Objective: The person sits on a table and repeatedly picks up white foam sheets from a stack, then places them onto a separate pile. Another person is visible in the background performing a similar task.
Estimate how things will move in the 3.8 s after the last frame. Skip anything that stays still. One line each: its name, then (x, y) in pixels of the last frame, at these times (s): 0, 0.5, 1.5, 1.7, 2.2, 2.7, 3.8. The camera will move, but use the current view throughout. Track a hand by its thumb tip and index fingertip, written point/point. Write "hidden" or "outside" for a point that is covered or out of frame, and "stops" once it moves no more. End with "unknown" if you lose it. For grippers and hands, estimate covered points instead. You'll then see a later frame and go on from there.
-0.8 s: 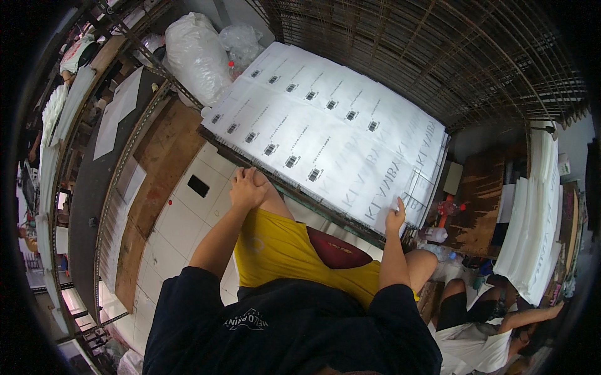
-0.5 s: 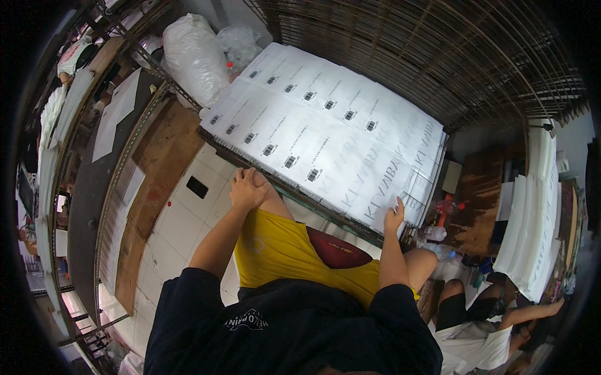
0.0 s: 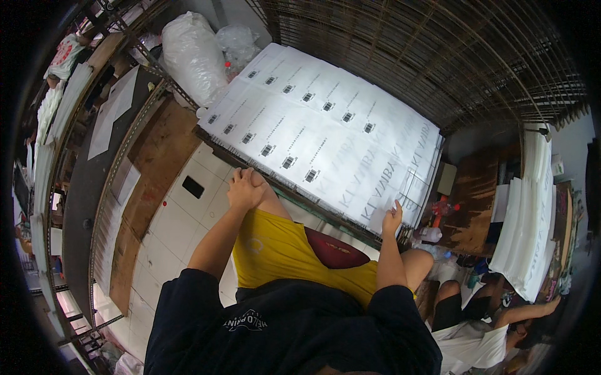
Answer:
left hand: (264, 185)/(251, 169) (265, 185)/(251, 169) (264, 188)/(253, 170) (273, 186)/(258, 171) (275, 180)/(262, 171) (276, 184)/(266, 170) (298, 212)/(292, 202)
right hand: (389, 212)/(396, 200) (389, 211)/(396, 200) (401, 212)/(405, 204) (359, 237)/(357, 231) (354, 228)/(363, 212) (341, 242)/(350, 226) (493, 304)/(493, 296)

